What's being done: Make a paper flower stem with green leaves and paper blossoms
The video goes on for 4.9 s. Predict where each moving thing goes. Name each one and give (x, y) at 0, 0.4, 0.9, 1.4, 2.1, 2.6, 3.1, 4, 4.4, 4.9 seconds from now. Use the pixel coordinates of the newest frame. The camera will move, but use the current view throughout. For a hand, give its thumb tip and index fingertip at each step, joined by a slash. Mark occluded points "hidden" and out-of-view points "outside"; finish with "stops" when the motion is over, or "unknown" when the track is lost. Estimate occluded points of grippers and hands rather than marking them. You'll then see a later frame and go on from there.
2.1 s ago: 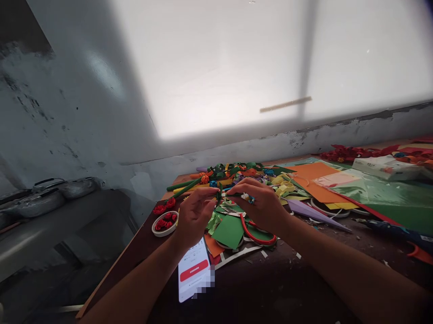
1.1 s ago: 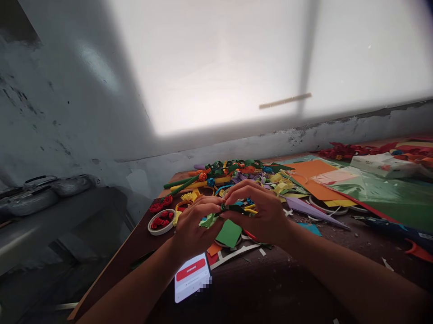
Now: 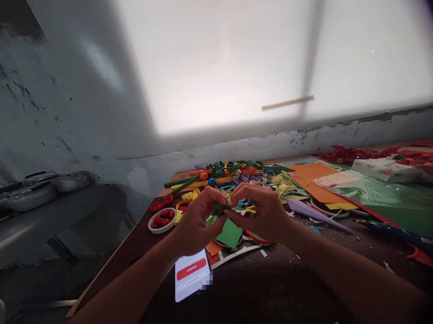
small dark green paper leaf piece: (221, 209) (226, 208) (221, 208) (222, 198) (221, 201) (220, 202) (224, 203) (221, 200) (223, 204) (224, 205)
left hand: (227, 217)/(226, 208) (229, 210)/(223, 205) (223, 212)/(226, 209) (231, 202)/(227, 195) (224, 203)/(224, 198) (231, 208)/(223, 200) (227, 206)/(221, 198) (230, 203)/(225, 198) (230, 203)/(226, 198) (232, 203)/(228, 201)
right hand: (228, 214)/(233, 211) (227, 207)/(228, 200) (230, 208)/(228, 210) (230, 199)/(232, 199) (228, 199)/(227, 199) (229, 201)/(223, 200) (225, 203)/(229, 197) (231, 199)/(223, 199) (228, 202)/(229, 199) (230, 201)/(230, 203)

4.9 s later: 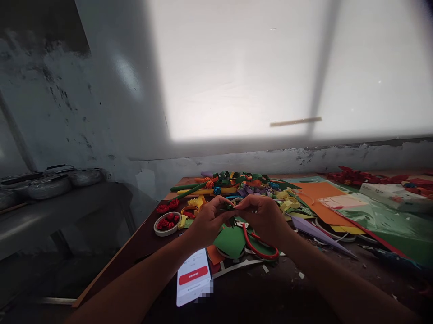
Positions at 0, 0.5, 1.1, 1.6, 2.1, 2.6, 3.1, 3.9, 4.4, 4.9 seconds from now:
left hand: (238, 213)/(234, 210) (238, 223)/(229, 214) (237, 225)/(231, 218) (229, 211)/(229, 215) (228, 215)/(229, 221) (228, 214)/(230, 220) (227, 215)/(231, 221) (241, 225)/(237, 225) (235, 222)/(234, 229) (231, 210)/(231, 208)
right hand: (236, 211)/(236, 213) (237, 215)/(234, 222) (237, 222)/(227, 224) (235, 215)/(228, 210) (229, 214)/(229, 206) (229, 216)/(231, 204) (232, 216)/(229, 200) (237, 214)/(228, 212) stops

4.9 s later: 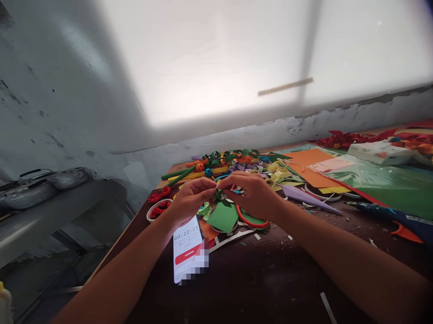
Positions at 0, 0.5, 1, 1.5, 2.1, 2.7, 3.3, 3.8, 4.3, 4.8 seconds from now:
small dark green paper leaf piece: (216, 195) (217, 190) (221, 190) (218, 187) (216, 191) (216, 188) (217, 189) (216, 200) (216, 210) (218, 211)
left hand: (217, 191)/(218, 189) (214, 188)/(212, 187) (214, 189)/(215, 191) (220, 194)/(221, 183) (223, 197)/(219, 189) (216, 192)/(214, 186) (216, 193)/(214, 188) (220, 200)/(213, 197) (220, 206)/(217, 201) (221, 206)/(218, 200)
right hand: (224, 191)/(216, 192) (223, 182)/(220, 179) (221, 185)/(222, 178) (221, 190)/(224, 184) (221, 194)/(230, 195) (221, 192)/(219, 186) (220, 194)/(219, 188) (221, 202)/(223, 196) (220, 212)/(224, 200) (222, 210)/(223, 199)

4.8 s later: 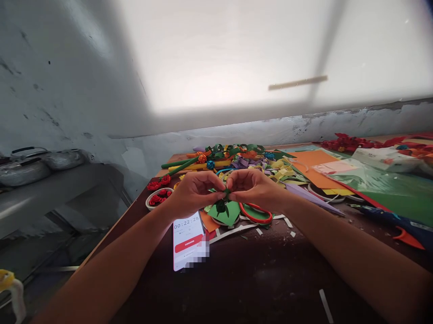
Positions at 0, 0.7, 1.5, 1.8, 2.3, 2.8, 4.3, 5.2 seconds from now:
small dark green paper leaf piece: (223, 202) (222, 203) (221, 190) (222, 183) (222, 175) (222, 174) (223, 186) (216, 190)
left hand: (227, 198)/(224, 191) (229, 197)/(225, 198) (223, 185)/(222, 187) (217, 184)/(221, 182) (220, 186)/(225, 186) (220, 184)/(224, 184) (220, 187)/(222, 191) (221, 172)/(216, 182)
right hand: (227, 202)/(229, 191) (228, 198)/(230, 194) (230, 181)/(228, 185) (224, 178)/(223, 181) (224, 178)/(221, 179) (224, 183)/(221, 183) (221, 189)/(222, 189) (224, 185)/(215, 184)

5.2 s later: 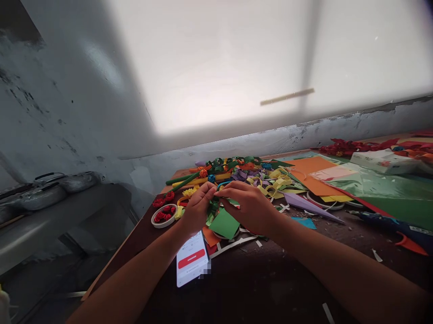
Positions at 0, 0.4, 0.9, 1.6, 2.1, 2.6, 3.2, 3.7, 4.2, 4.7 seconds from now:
small dark green paper leaf piece: (214, 204) (215, 206) (215, 207) (209, 204) (216, 192) (221, 196) (220, 195) (221, 195) (220, 190) (220, 191)
left hand: (218, 187)/(215, 197) (222, 190)/(218, 200) (221, 189)/(216, 201) (214, 183)/(212, 194) (218, 193)/(219, 186) (221, 191)/(219, 187) (223, 194)/(213, 184) (217, 194)/(218, 191) (218, 189)/(220, 186) (210, 184)/(216, 187)
right hand: (221, 199)/(213, 199) (220, 200)/(217, 202) (218, 201)/(219, 204) (219, 201)/(210, 203) (227, 187)/(221, 187) (225, 196)/(223, 195) (227, 195)/(223, 196) (227, 195)/(224, 196) (228, 189)/(227, 189) (229, 188)/(225, 191)

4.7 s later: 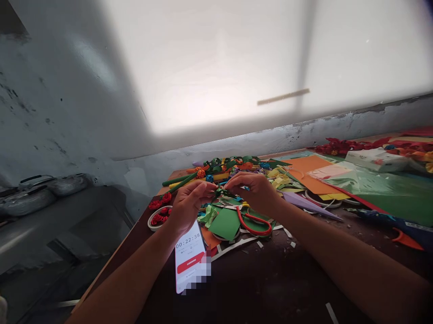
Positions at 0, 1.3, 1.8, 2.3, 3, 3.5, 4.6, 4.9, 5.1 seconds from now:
small dark green paper leaf piece: (220, 191) (216, 198) (217, 199) (218, 203) (218, 201) stops
left hand: (209, 184)/(215, 187) (218, 201)/(222, 191) (217, 204)/(216, 197) (217, 209)/(220, 198) (218, 208)/(218, 198) (218, 202)/(216, 193) (222, 207)/(218, 197) (220, 206)/(219, 200) (220, 206)/(217, 201)
right hand: (228, 188)/(225, 191) (224, 200)/(219, 193) (224, 202)/(224, 196) (224, 206)/(226, 199) (224, 206)/(224, 198) (226, 199)/(225, 194) (226, 203)/(224, 200) (225, 203)/(225, 200) (229, 203)/(230, 202)

